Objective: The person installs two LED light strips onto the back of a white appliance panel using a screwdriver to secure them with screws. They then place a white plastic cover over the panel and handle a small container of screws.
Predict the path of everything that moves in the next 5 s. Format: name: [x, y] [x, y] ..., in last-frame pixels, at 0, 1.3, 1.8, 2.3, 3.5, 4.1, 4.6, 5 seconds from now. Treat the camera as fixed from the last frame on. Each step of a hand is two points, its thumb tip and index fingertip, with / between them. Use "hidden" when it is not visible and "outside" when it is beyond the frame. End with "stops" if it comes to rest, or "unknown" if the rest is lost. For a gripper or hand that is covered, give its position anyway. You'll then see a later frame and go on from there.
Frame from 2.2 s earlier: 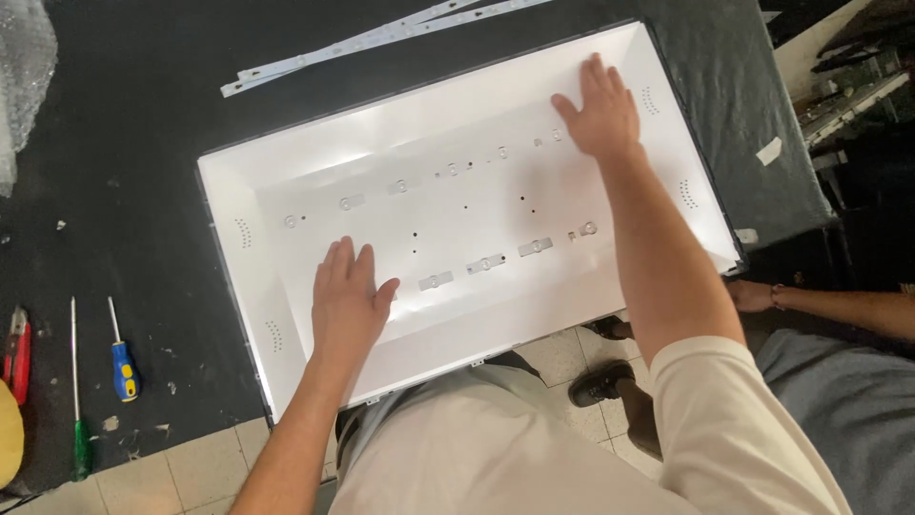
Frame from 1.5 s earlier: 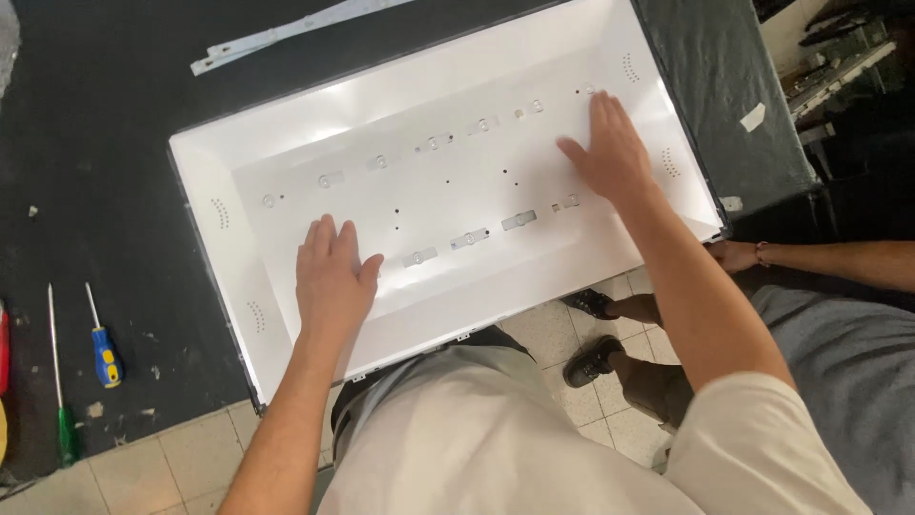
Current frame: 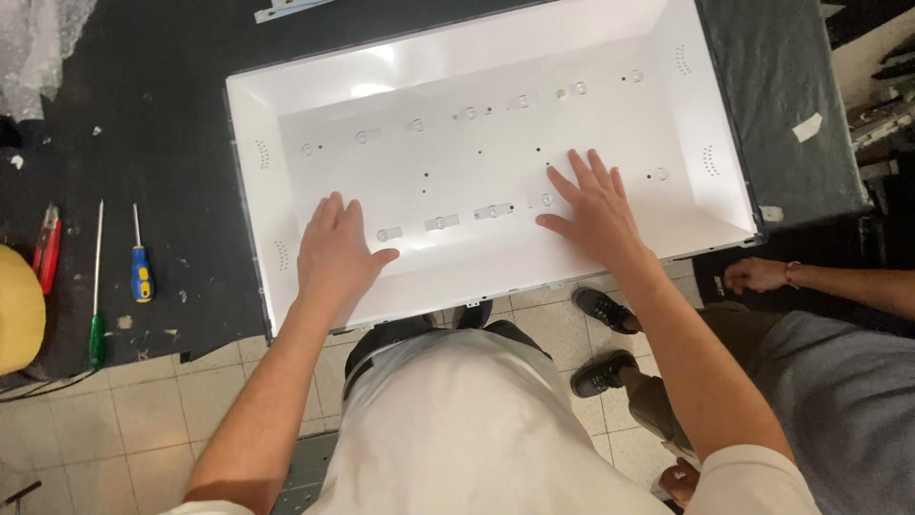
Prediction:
left hand: [392, 252]/[353, 207] [388, 299]/[355, 272] [394, 302]/[356, 270] [278, 279]/[283, 280] [285, 276]/[279, 289] [276, 283]/[279, 290] [273, 276]/[278, 283] [209, 315]/[227, 320]
right hand: [539, 216]/[546, 172] [364, 261]/[347, 241] [367, 273]/[349, 250] [353, 278]/[345, 247] [392, 250]/[393, 203] [444, 227]/[448, 199] unknown

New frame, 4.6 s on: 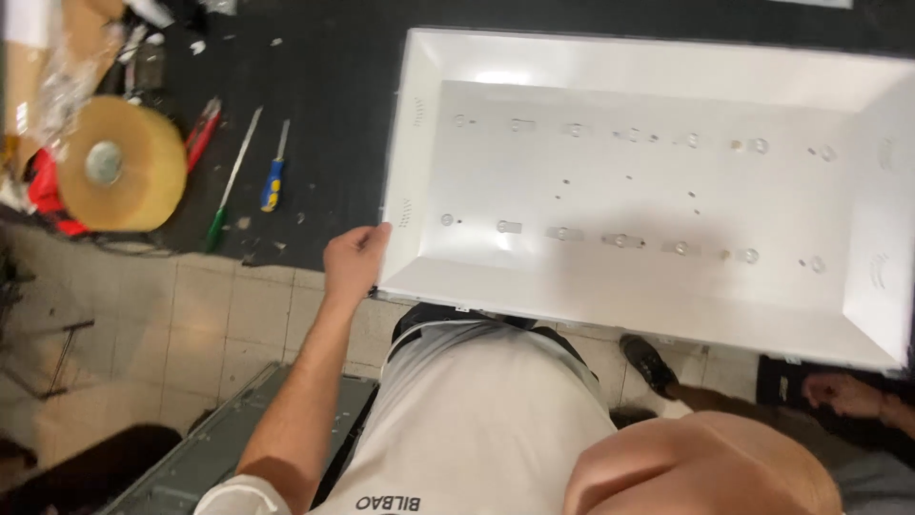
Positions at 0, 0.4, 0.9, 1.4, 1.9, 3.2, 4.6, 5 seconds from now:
small clear plastic screw container: hidden hidden hidden hidden hidden hidden [295, 201] [326, 206]
round teal lid: hidden hidden hidden hidden outside [366, 268] [333, 129] [333, 129]
left hand: [384, 229]/[383, 236] [321, 245]/[331, 254] [138, 167]/[163, 183] [155, 16]/[174, 46] outside [392, 243]/[406, 205] [311, 208]/[302, 173] [337, 218]/[334, 191]

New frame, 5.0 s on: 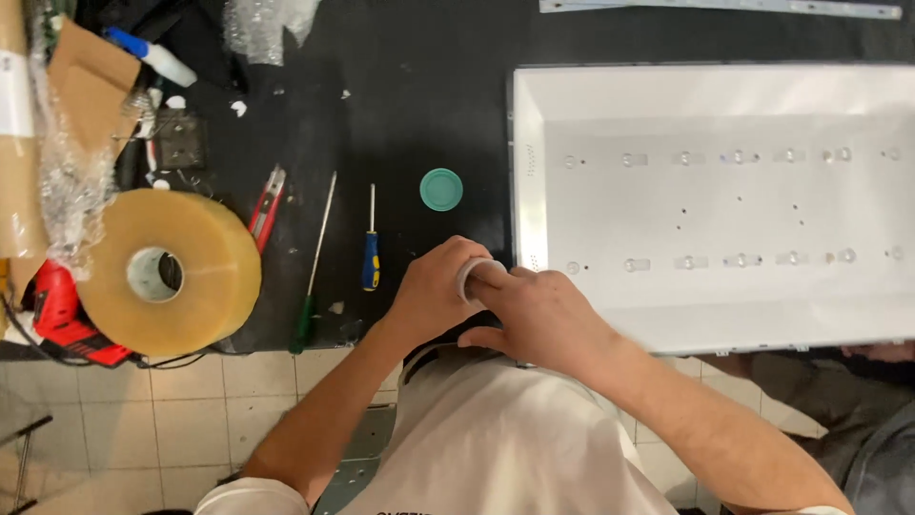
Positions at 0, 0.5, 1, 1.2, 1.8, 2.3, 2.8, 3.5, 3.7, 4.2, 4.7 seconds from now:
small clear plastic screw container: [476, 280] [477, 289] [484, 294] [483, 298] [443, 237] [404, 249] [406, 250] stops
small white plastic support pin: hidden [515, 296] [533, 308] [581, 280] [687, 220] [724, 218] [723, 212] hidden hidden hidden hidden
left hand: [488, 291]/[487, 264] [494, 301]/[488, 266] [501, 307]/[498, 270] [506, 310]/[501, 276] [469, 254]/[428, 225] [441, 243]/[395, 246] [438, 238]/[398, 245] stops
right hand: [464, 339]/[480, 296] [534, 336]/[532, 301] [504, 300]/[518, 309] [506, 290]/[509, 310] [708, 231]/[705, 232] [703, 214]/[698, 208] [699, 210]/[691, 206] [685, 223]/[700, 204] [680, 212]/[689, 196] [688, 221]/[682, 197] [664, 222]/[657, 213]

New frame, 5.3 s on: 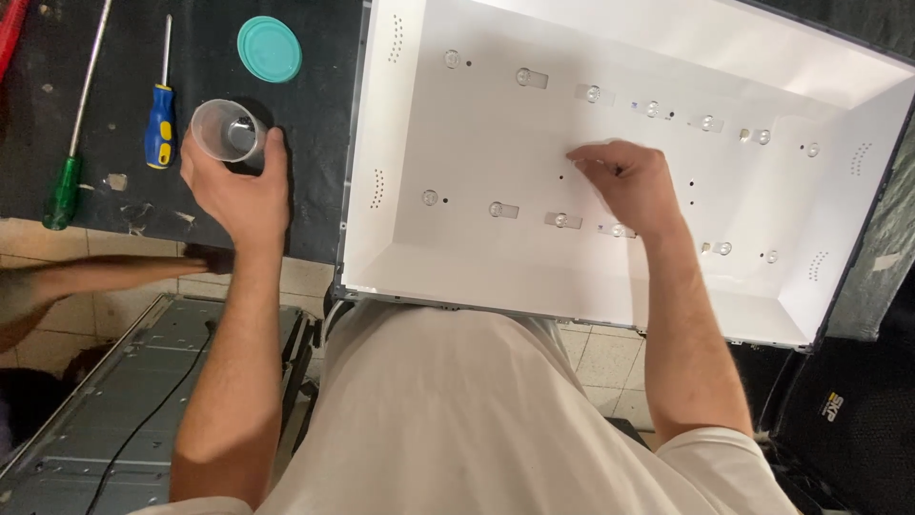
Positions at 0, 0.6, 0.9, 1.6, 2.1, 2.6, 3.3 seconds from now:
right hand: [579, 167]/[571, 155] [568, 169]/[584, 150] [579, 164]/[580, 151] [574, 169]/[572, 156] [578, 167]/[575, 181] [580, 168]/[582, 158] [578, 167]/[582, 153]

